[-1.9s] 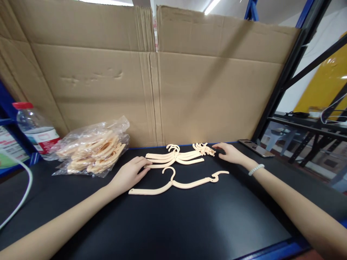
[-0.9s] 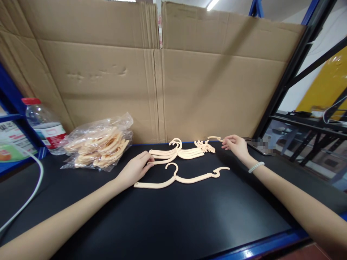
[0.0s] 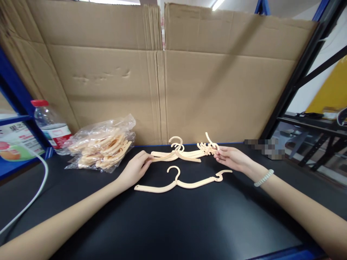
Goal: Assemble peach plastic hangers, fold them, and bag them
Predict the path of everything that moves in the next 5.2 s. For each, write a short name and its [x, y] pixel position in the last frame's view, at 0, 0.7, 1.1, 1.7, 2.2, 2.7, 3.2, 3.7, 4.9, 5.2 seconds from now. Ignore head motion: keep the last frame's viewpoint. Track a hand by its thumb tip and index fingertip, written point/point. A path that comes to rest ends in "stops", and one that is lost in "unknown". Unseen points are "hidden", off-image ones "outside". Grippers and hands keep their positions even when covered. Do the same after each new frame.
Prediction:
peach plastic hanger: [178, 156] [180, 154] [177, 153] [180, 153] [180, 155] [178, 150] [174, 149] [176, 156] [179, 174] [179, 174]
small peach hanger end clip: [211, 142] [221, 147] [217, 149] [218, 150] [218, 148] [221, 144] [222, 144] [221, 150] [221, 171] [220, 170]
left hand: [151, 159]/[154, 162] [153, 160]/[155, 161] [152, 158]/[155, 159] [153, 158]/[156, 159] [153, 158]/[156, 159] [157, 162]/[159, 159] [156, 166]/[150, 172] [148, 168]/[143, 172] [147, 178]/[150, 180] [147, 177]/[150, 178]
right hand: [216, 150]/[216, 148] [211, 156]/[211, 154] [211, 155]/[211, 156] [210, 157]/[211, 157] [209, 156]/[213, 156] [211, 149]/[213, 150] [215, 149]/[211, 147] [225, 148]/[221, 148] [226, 173]/[221, 168] [224, 171]/[221, 168]

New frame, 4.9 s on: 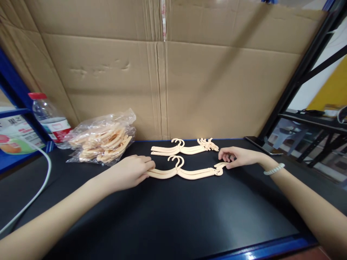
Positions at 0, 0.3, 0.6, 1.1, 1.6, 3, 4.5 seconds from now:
peach plastic hanger: [179, 150] [179, 150] [179, 150] [179, 150] [179, 150] [180, 150] [178, 141]
small peach hanger end clip: hidden hidden hidden hidden hidden [214, 144] [225, 130]
left hand: [147, 172]/[151, 175] [147, 171]/[151, 173] [149, 170]/[151, 174] [151, 172]/[152, 175] [152, 158]/[156, 155] [152, 156]/[155, 155] [152, 153]/[146, 154]
right hand: [225, 169]/[221, 163] [223, 167]/[220, 164] [225, 167]/[225, 166] [224, 166]/[226, 165] [220, 153]/[218, 151] [217, 146]/[211, 146] [218, 141]/[221, 139]

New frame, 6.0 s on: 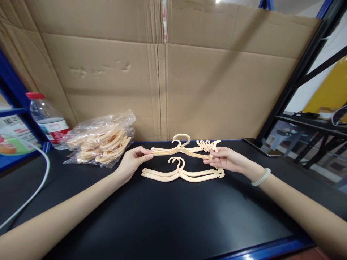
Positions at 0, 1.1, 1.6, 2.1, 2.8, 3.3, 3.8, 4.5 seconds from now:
peach plastic hanger: [180, 149] [180, 143] [184, 163] [182, 181] [181, 181] [181, 183] [182, 179] [183, 173]
small peach hanger end clip: [221, 171] [221, 171] [221, 171] [221, 171] [221, 171] hidden hidden [222, 160]
small peach hanger end clip: [214, 146] [223, 140] [229, 145] [226, 169] [224, 172] [224, 174] [232, 169] [228, 163]
left hand: [155, 156]/[149, 155] [155, 155]/[150, 156] [151, 168]/[147, 165] [149, 182]/[147, 183] [144, 177]/[146, 181] [165, 183]/[165, 181] [166, 183]/[167, 183] [166, 177]/[172, 176]
right hand: [210, 154]/[212, 153] [212, 147]/[213, 147] [224, 146]/[222, 147] [228, 168]/[229, 167] [225, 171]/[227, 169] [211, 167]/[210, 163] [199, 186]/[193, 175] [199, 178]/[193, 168]

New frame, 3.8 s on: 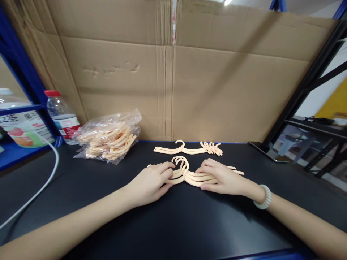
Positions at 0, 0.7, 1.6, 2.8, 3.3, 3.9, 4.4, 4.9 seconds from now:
peach plastic hanger with end clip: [183, 175] [185, 170] stops
peach plastic hanger: [184, 171] [184, 166] stops
peach plastic hanger: [184, 179] [186, 173] [185, 171] [185, 171] [184, 172] [184, 172] [184, 172] [184, 174]
small peach hanger end clip: [236, 172] [233, 165] [231, 163] [228, 164] [228, 163] [227, 163] [225, 164] [222, 165]
left hand: [169, 182]/[169, 182] [170, 176]/[175, 175] [168, 175]/[175, 174] [181, 197]/[188, 180] [174, 179]/[179, 170] [170, 176]/[177, 170] [170, 176]/[178, 172] [153, 151]/[156, 146]
right hand: [201, 187]/[196, 175] [202, 179]/[196, 169] [202, 177]/[197, 168] [201, 177]/[195, 167] [201, 177]/[195, 169] [202, 176]/[196, 169] [226, 146]/[223, 145] [219, 152]/[214, 147]

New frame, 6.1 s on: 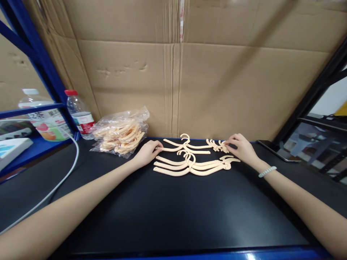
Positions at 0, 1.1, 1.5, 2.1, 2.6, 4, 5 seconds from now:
peach plastic hanger: [184, 147] [189, 138] [191, 140] [193, 143] [193, 144] [191, 138] [194, 173]
small peach hanger end clip: [224, 145] [222, 134] [233, 138] [225, 143] [224, 143] [229, 137] [237, 165]
left hand: [162, 149]/[162, 150] [166, 149]/[161, 151] [166, 150]/[162, 152] [166, 151]/[162, 153] [167, 151]/[162, 153] [169, 150]/[163, 153] [167, 177]/[162, 182]
right hand: [225, 144]/[224, 146] [224, 144]/[226, 142] [224, 144]/[225, 145] [221, 150]/[223, 152] [219, 152]/[222, 152] [225, 143]/[221, 145] [240, 163]/[242, 166]

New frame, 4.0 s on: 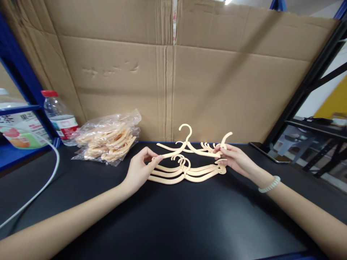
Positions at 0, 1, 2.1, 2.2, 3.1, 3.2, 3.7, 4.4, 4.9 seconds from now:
peach plastic hanger: [184, 176] [184, 176] [184, 168] [184, 168] stops
peach plastic hanger: [185, 144] [190, 181] [186, 173] [185, 172] stops
small peach hanger end clip: [224, 142] [233, 170] [227, 170] [225, 169] [226, 169] [226, 169] [231, 179] [224, 170] [225, 169]
left hand: [163, 157]/[156, 160] [161, 187]/[155, 193] [158, 176]/[153, 178] [158, 175]/[153, 177] [161, 173]/[163, 173] [164, 174]/[165, 175] [166, 173]/[164, 177] stops
right hand: [220, 148]/[217, 150] [236, 168]/[237, 171] [230, 169]/[232, 169] [229, 169]/[232, 168] [227, 164]/[229, 162] [226, 164]/[228, 162] [228, 181]/[223, 167] [222, 169]/[224, 165] [225, 169]/[225, 168]

